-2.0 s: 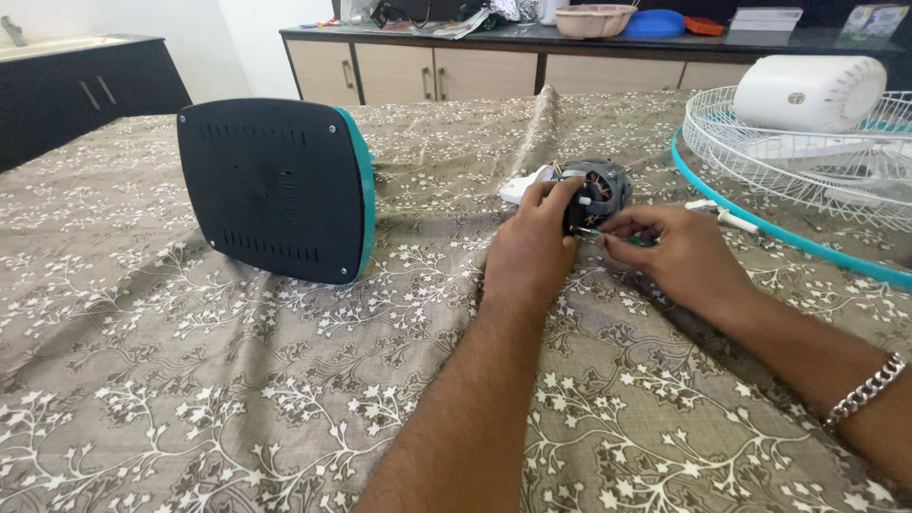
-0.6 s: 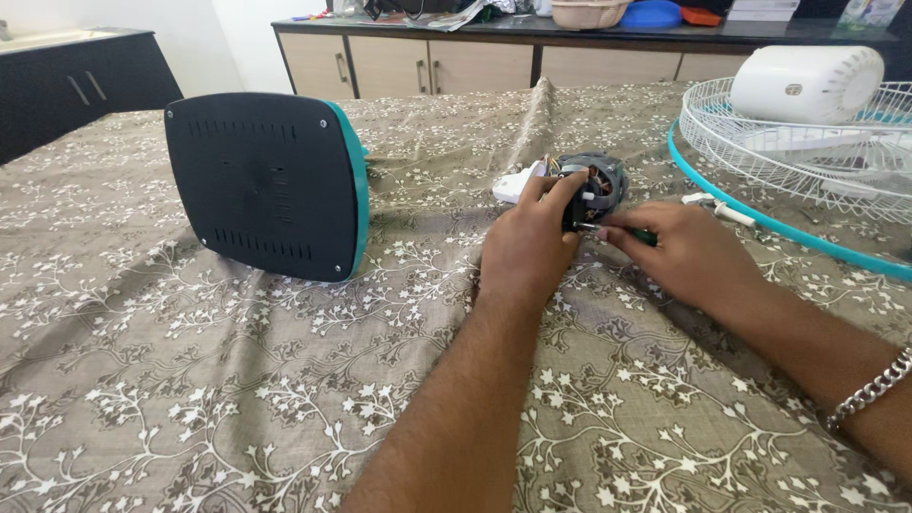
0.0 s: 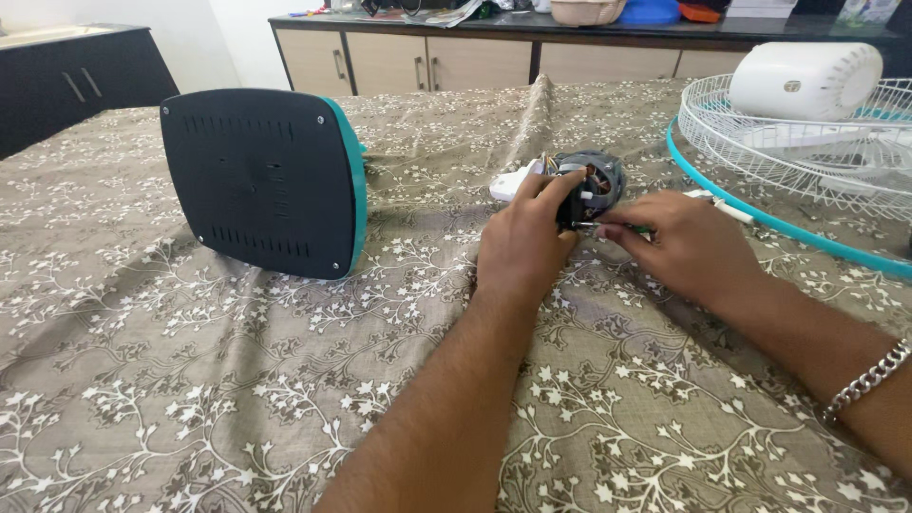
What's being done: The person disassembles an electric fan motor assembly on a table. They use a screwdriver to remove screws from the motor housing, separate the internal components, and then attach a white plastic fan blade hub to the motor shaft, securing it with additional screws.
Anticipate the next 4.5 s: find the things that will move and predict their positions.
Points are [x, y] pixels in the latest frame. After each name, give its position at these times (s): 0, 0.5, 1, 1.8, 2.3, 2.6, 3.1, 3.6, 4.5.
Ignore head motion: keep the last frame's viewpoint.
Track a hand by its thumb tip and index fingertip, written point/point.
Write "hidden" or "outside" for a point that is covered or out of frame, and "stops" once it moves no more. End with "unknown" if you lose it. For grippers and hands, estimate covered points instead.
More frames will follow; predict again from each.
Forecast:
grey metal fan motor assembly: [584, 187] [582, 189] [578, 195] [596, 188] [595, 179] [600, 173] [609, 170] [604, 186] [596, 191]
green-handled screwdriver: [630, 228] [588, 233] hidden hidden hidden hidden hidden hidden hidden
left hand: [575, 239]/[579, 171] [566, 246]/[575, 176] [582, 252]/[542, 180] [579, 246]/[586, 182] [513, 208]/[469, 163] [539, 202]/[519, 163] [545, 186]/[506, 156] [568, 149]/[512, 175] [588, 166]/[491, 174]
right hand: [606, 236]/[603, 221] [594, 232]/[595, 252] [644, 206]/[643, 189] [609, 239]/[631, 165] [623, 220]/[640, 172] [637, 216]/[653, 169] [642, 220]/[662, 176] [612, 245]/[630, 195] [636, 198]/[661, 164]

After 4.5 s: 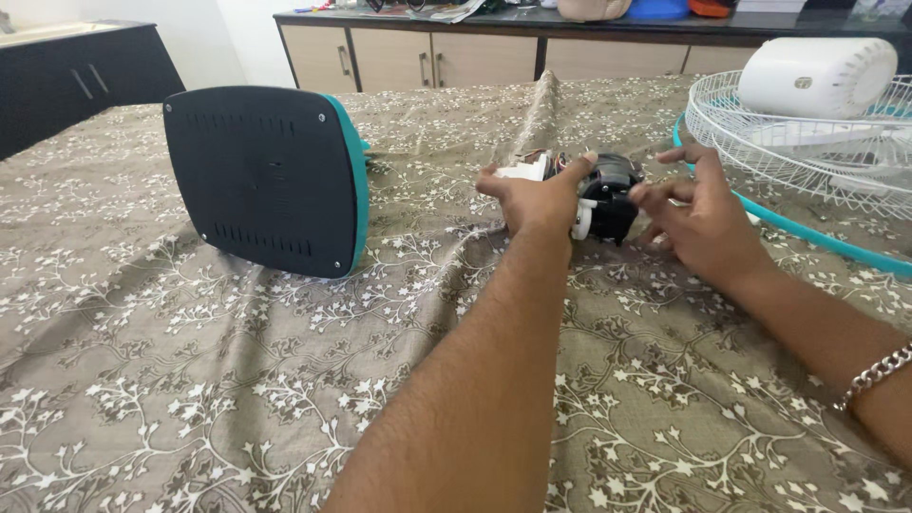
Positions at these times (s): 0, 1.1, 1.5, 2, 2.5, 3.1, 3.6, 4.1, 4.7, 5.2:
grey metal fan motor assembly: [598, 190] [599, 177] [605, 189] [592, 183] [596, 196] [609, 195] [594, 180] [603, 168] [598, 177] [603, 171]
left hand: [590, 163]/[492, 172] [629, 214]/[570, 161] [589, 213]/[610, 151] [606, 229]/[558, 139] [595, 269]/[565, 162] [601, 239]/[616, 210] [592, 201]/[599, 168] [595, 183]/[608, 157] [601, 136]/[550, 121] [630, 160]/[560, 152]
right hand: [639, 196]/[665, 162] [635, 220]/[637, 190] [656, 205]/[679, 175] [635, 201]/[661, 184] [692, 160]/[664, 178] [674, 174]/[685, 186] [639, 210]/[632, 170] [629, 197]/[636, 180] [650, 190]/[636, 178] [656, 171]/[642, 158]

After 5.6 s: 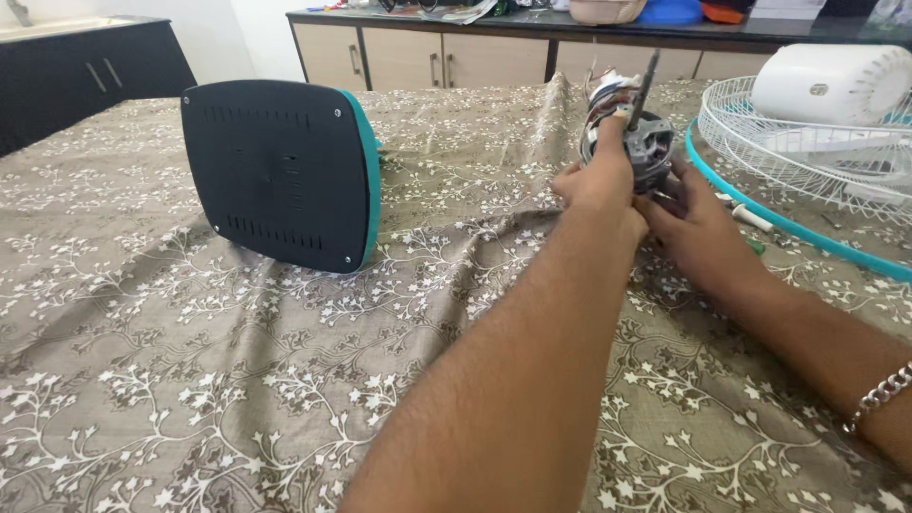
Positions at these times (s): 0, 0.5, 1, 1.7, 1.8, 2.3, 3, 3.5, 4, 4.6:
grey metal fan motor assembly: [634, 145] [642, 163] [681, 167] [629, 195] [623, 200] [600, 186] [614, 186] [616, 181] [608, 176] [602, 183]
round white perforated plastic motor cover: [815, 143] [815, 143] [815, 143] [815, 143] [815, 143] [815, 143] [815, 143] [815, 143] [826, 140] [715, 73]
left hand: [618, 109]/[582, 160] [626, 138]/[594, 204] [597, 183]/[550, 147] [596, 268]/[582, 147] [596, 269]/[584, 160] [584, 239]/[559, 161] [595, 235]/[579, 156] [597, 232]/[579, 153] [598, 228]/[571, 153] [584, 231]/[571, 156]
right hand: [637, 201]/[655, 159] [631, 207]/[676, 144] [666, 186]/[701, 160] [620, 242]/[658, 156] [619, 255]/[646, 169] [618, 233]/[645, 145] [708, 159]/[717, 134] [863, 147]/[829, 120] [855, 149]/[854, 139] [722, 151]/[689, 118]

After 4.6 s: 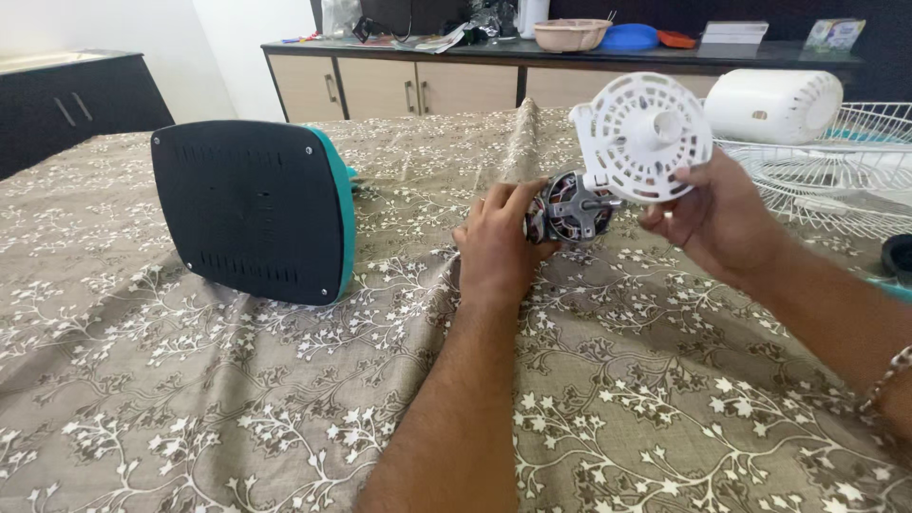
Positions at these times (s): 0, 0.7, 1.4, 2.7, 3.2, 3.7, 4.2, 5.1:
grey metal fan motor assembly: [573, 208] [532, 225] [541, 240] hidden [470, 249] [471, 249] [474, 251] [478, 264]
round white perforated plastic motor cover: [646, 137] [593, 203] [587, 203] [576, 217] stops
left hand: [558, 255]/[542, 184] [533, 241]/[533, 180] [563, 258]/[559, 176] [597, 224]/[583, 197] [590, 219]/[582, 198] [588, 221]/[579, 208] [590, 218]/[579, 206] [596, 214]/[585, 195]
right hand: [681, 177]/[649, 146] [622, 222]/[623, 209] [603, 217]/[600, 192] [595, 218]/[600, 201] [593, 218]/[597, 203] [627, 224]/[640, 159] [581, 268]/[629, 160] [585, 269]/[597, 175]

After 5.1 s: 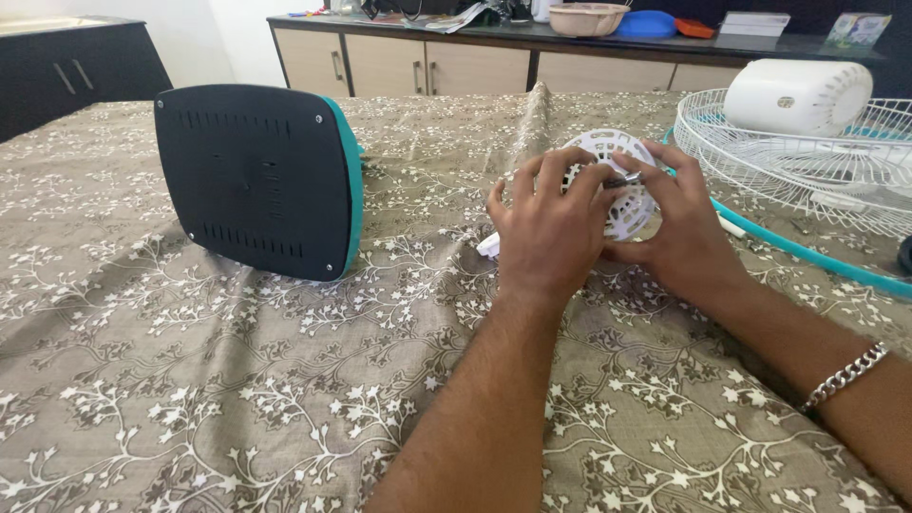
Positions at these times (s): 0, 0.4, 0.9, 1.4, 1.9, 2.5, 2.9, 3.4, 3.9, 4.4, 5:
grey metal fan motor assembly: [490, 245] [485, 241] [486, 242] [484, 241] [482, 241] [484, 241] [483, 241] [484, 242] [608, 181] [491, 233] [487, 230]
right hand: [599, 254]/[619, 157] [596, 255]/[615, 160] [594, 256]/[613, 163] [597, 254]/[621, 165] [593, 255]/[613, 164] [596, 255]/[624, 155] [593, 255]/[624, 166] [603, 258]/[625, 171] [594, 251]/[633, 175] [601, 250]/[618, 177] [595, 252]/[621, 175]

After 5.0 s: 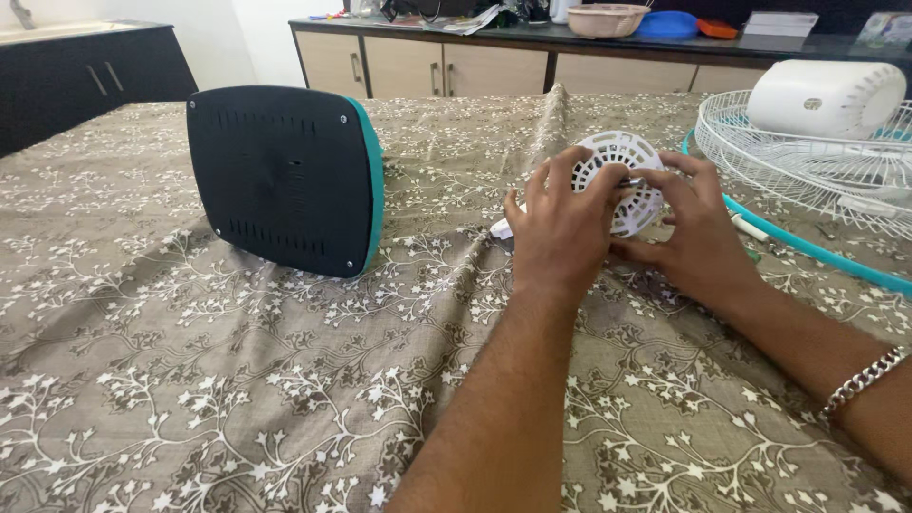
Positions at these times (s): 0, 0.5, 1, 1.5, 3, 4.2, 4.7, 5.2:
right hand: [610, 251]/[638, 174] [613, 244]/[641, 178] [612, 245]/[642, 177] [611, 250]/[635, 165] [761, 157]/[768, 163] [769, 238]/[784, 240] [761, 253]/[767, 244] [756, 208]/[765, 200]

